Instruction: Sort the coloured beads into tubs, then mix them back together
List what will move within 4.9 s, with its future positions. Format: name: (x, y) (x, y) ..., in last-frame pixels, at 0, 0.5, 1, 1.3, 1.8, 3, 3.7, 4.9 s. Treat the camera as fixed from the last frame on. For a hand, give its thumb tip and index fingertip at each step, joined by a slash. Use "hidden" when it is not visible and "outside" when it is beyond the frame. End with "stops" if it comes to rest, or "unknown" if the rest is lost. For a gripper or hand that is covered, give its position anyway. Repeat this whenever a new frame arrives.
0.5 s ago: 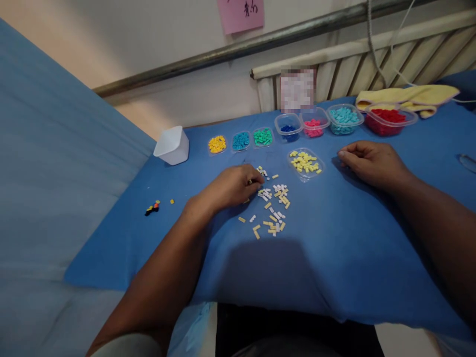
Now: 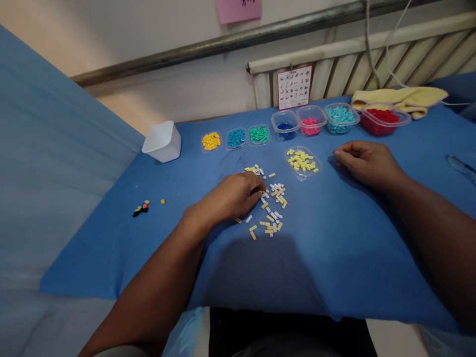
loose pile of pale yellow and white beads: (269, 202) (269, 202) (269, 202) (269, 202) (269, 202) (269, 202) (268, 205) (253, 188)
left hand: (260, 193)/(266, 195) (286, 153)/(293, 151) (239, 185)/(246, 185) (238, 190)/(249, 191) (246, 193)/(254, 195) (280, 160)/(288, 158) (267, 189)/(264, 168) (292, 231)/(295, 208)

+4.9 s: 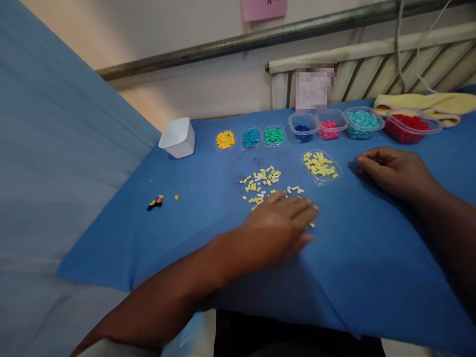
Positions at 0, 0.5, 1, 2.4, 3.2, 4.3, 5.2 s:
loose pile of pale yellow and white beads: (271, 188) (285, 205) stops
left hand: (311, 235)/(312, 212) (272, 198)/(284, 193) (273, 197)/(280, 199) (279, 200)/(279, 201) (305, 158)/(308, 158) (257, 175)/(269, 169) (250, 167)/(259, 166)

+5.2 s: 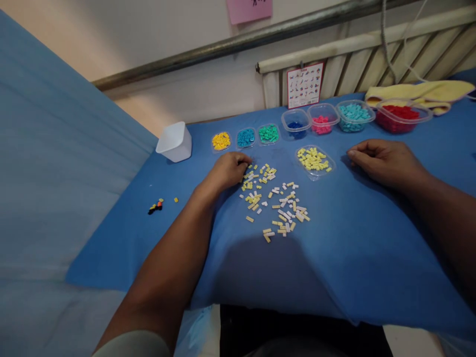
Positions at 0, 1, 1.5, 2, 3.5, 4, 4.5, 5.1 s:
left hand: (245, 167)/(255, 166) (258, 175)/(266, 173) (249, 172)/(255, 172) (245, 172)/(254, 170) (267, 171)/(272, 173) (252, 172)/(259, 173) (253, 173)/(260, 177) (255, 167)/(263, 167)

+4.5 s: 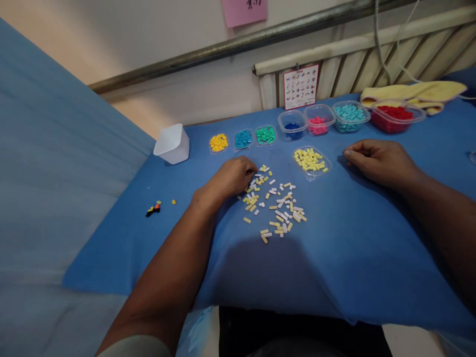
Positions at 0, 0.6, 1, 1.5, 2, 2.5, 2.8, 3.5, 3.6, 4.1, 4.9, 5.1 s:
left hand: (251, 174)/(258, 178) (252, 168)/(260, 168) (259, 170)/(267, 171) (260, 171)/(269, 172) (258, 174)/(263, 176) (261, 169)/(268, 169) (261, 174)/(269, 176) (267, 176)/(276, 180) (267, 175)/(275, 179) (272, 171)/(275, 173) (296, 151)/(306, 150) (262, 166)/(270, 167)

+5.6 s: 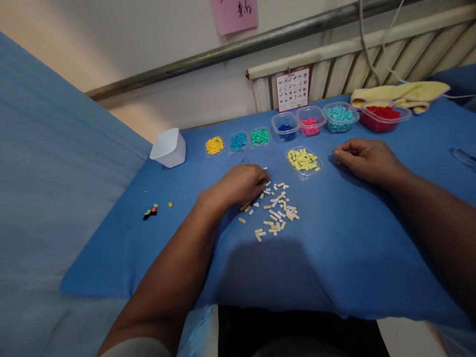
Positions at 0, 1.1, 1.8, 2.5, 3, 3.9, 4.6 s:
left hand: (262, 185)/(267, 188) (262, 161)/(266, 160) (236, 193)/(244, 189) (220, 194)/(230, 189) (227, 196)/(231, 192) (231, 185)/(239, 184) (234, 181)/(244, 181)

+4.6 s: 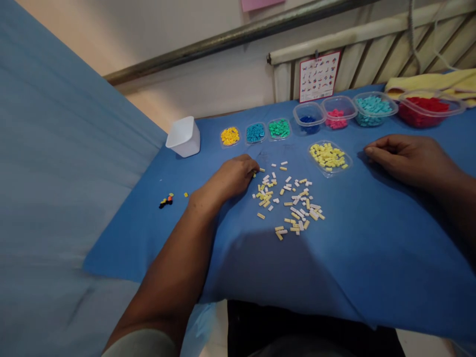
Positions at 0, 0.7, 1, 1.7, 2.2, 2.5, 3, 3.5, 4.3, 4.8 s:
left hand: (251, 173)/(260, 173) (254, 177)/(259, 175) (255, 177)/(263, 176) (286, 172)/(294, 175) (325, 151)/(336, 151) (321, 145)/(335, 142) (259, 182)/(264, 182) (258, 186)/(265, 188) (263, 198)/(270, 203) (253, 197)/(260, 197)

